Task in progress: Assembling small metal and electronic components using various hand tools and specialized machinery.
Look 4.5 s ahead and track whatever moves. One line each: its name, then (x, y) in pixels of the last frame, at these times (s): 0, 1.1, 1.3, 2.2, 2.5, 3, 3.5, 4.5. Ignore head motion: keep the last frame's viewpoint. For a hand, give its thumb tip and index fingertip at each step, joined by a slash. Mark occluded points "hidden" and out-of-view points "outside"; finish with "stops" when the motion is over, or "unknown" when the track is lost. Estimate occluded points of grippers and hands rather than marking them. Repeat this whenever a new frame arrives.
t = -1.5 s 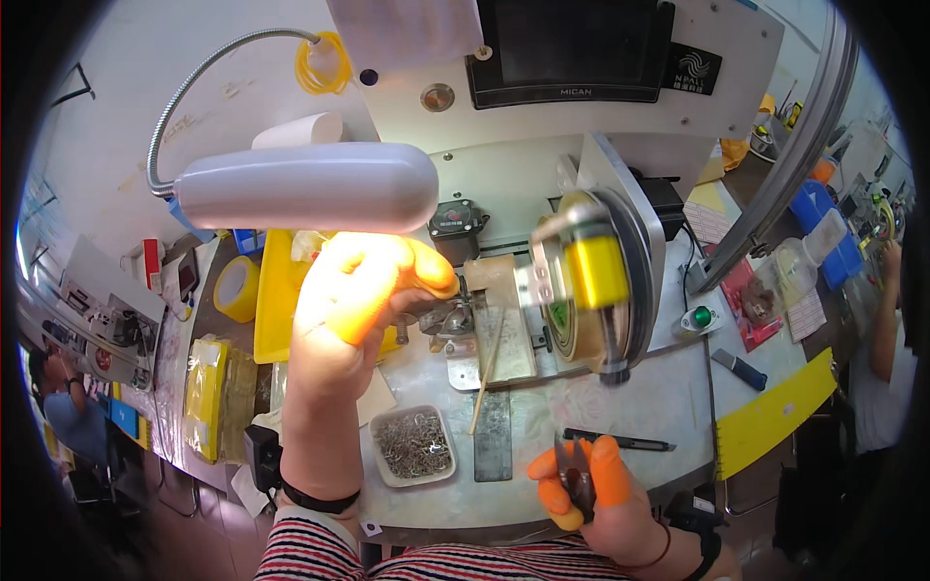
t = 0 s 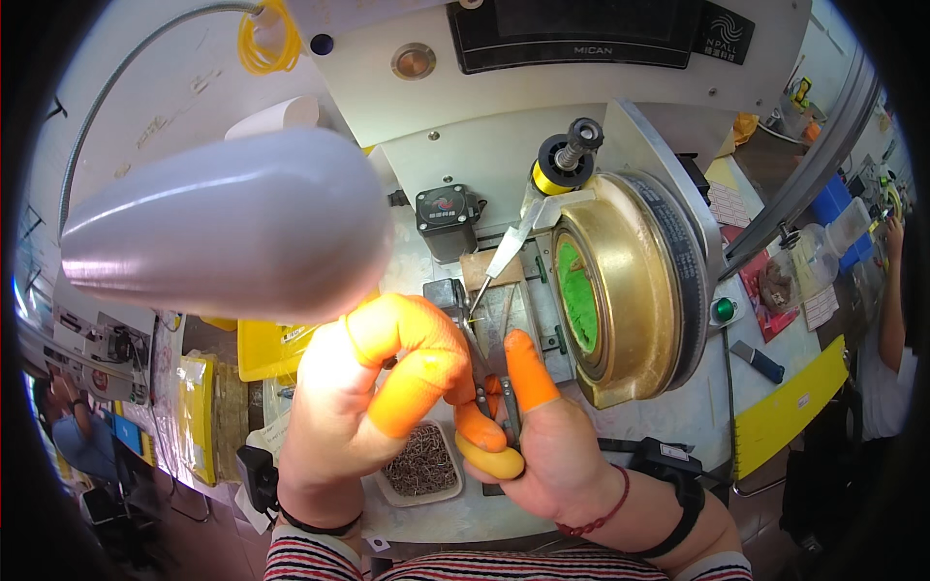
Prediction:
dark metal thread snips: (501, 399) (601, 477) (603, 471) (590, 476) (530, 392) (525, 323) (549, 384) (586, 483)
small thread-wound metal component: hidden hidden hidden hidden hidden hidden (401, 314) (527, 480)
left hand: (446, 354)/(446, 366) (178, 308)/(163, 268) (214, 408)/(195, 375) (158, 397)/(150, 347) (347, 335)/(393, 322) (377, 337)/(419, 323) (392, 338)/(388, 313) (514, 488)/(524, 492)
right hand: (519, 335)/(451, 395) (585, 487)/(594, 465) (593, 481)/(600, 460) (582, 484)/(576, 464) (463, 407)/(482, 357) (466, 319)/(469, 309) (418, 314)/(421, 309) (537, 491)/(530, 473)

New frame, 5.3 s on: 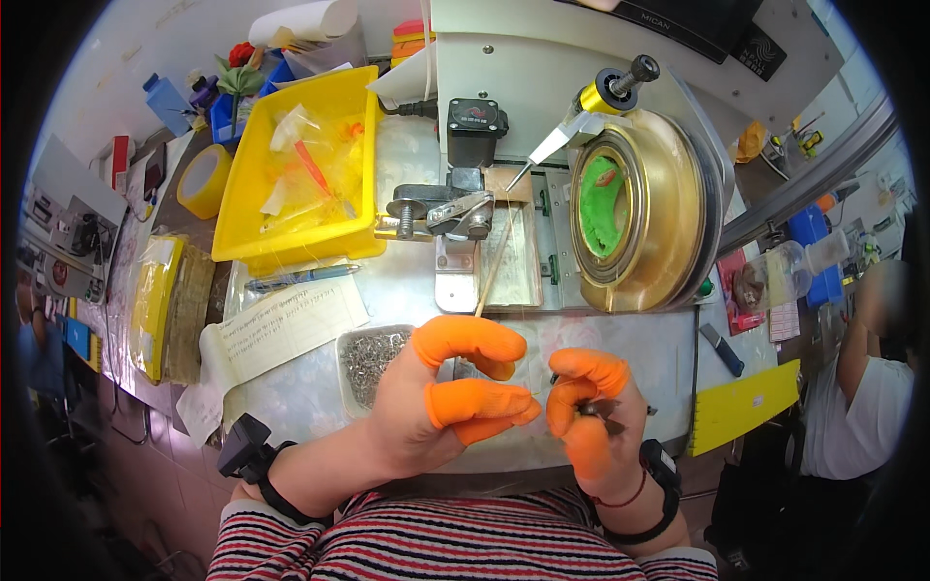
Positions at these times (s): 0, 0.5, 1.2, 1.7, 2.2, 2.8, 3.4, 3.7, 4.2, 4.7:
dark metal thread snips: (593, 413) (543, 415) (561, 400) (576, 407) stops
slim black utility knife: (612, 395) (612, 395) (612, 395) (612, 395) (612, 395) (612, 395) (612, 395) (612, 395) (612, 395) (596, 407)
translucent glue bottle with blue tip: (827, 253) (827, 253) (828, 250) (829, 248) (711, 529) (645, 520) (882, 322) (851, 261) (829, 253) (829, 253)
small thread-wound metal component: (535, 404) (530, 401) (531, 388) (525, 387) (520, 387) (531, 393) hidden hidden hidden hidden
left hand: (525, 423)/(522, 408) (520, 430)/(512, 407) (510, 399)/(522, 393) (483, 392)/(493, 398) (482, 392)/(507, 399) (493, 404)/(515, 406) (477, 384)/(467, 378) (452, 381)/(441, 373) (482, 391)/(487, 386) (494, 384)/(495, 377)
right hand: (545, 432)/(555, 363) (549, 424)/(524, 369) (558, 411)/(575, 377) (817, 232)/(834, 237) (708, 507)/(754, 473) (631, 538)/(707, 575) (877, 322)/(892, 318) (846, 252)/(856, 254) (636, 398)/(644, 362) (613, 425)/(629, 399)

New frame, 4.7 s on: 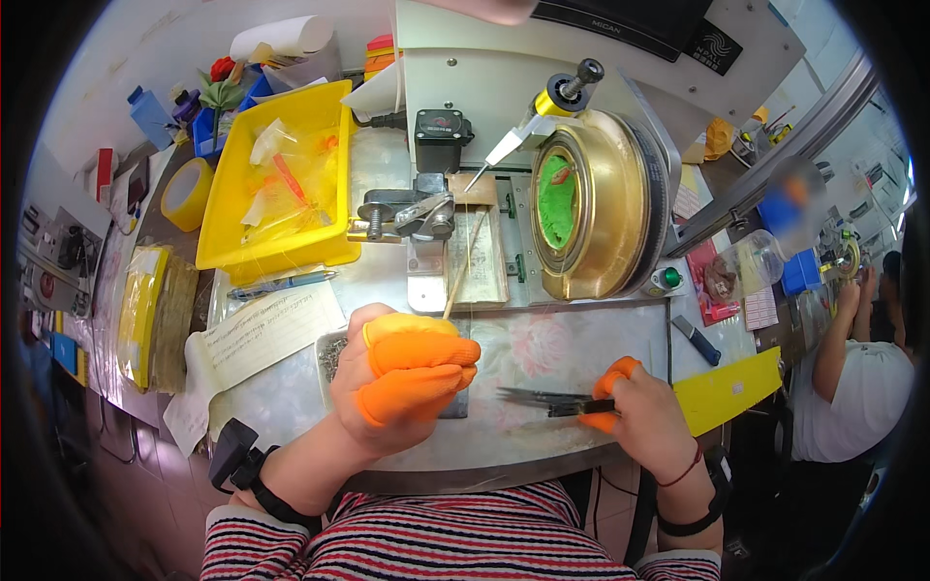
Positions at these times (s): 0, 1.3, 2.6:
slim black utility knife: (570, 399) (611, 447) (621, 358)
small thread-wound metal component: hidden (493, 372) (494, 333)
left hand: (464, 377)/(463, 366) (466, 405)/(466, 365) (478, 341)/(489, 332)
right hand: (589, 418)/(603, 392) (518, 442)/(541, 364) (629, 378)/(646, 349)

